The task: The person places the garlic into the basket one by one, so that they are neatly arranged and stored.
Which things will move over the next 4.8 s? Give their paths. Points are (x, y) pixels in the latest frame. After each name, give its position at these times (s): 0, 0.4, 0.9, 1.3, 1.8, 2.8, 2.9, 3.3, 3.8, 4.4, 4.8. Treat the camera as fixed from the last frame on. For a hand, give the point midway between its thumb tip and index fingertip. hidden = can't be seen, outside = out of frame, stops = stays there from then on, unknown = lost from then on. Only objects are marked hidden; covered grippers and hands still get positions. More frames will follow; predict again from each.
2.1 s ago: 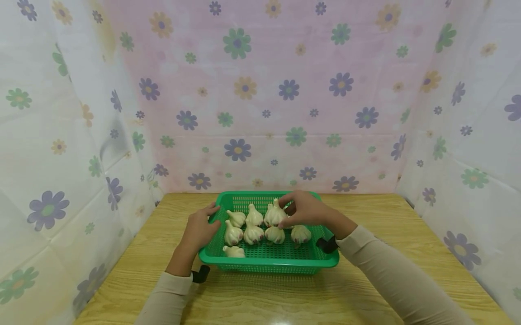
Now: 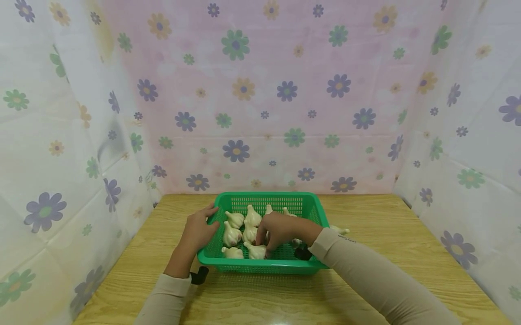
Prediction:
right hand: (264, 254) (261, 254) (261, 251) (268, 242) (276, 233) (315, 217) (320, 215) (341, 212) (348, 222) (341, 235) (339, 234)

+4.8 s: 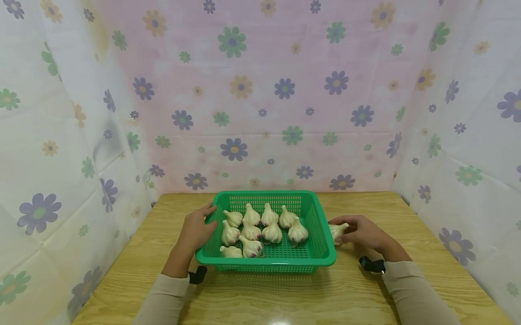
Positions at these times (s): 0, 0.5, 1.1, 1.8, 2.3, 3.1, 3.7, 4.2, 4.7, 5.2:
white garlic bulb: (336, 234) (336, 232) (338, 226) (339, 217) (337, 209) (318, 207) (299, 214) (287, 226) (277, 236) (274, 245)
right hand: (338, 233) (339, 231) (342, 225) (344, 214) (342, 205) (320, 204) (301, 214) (288, 224) (279, 235) (275, 245)

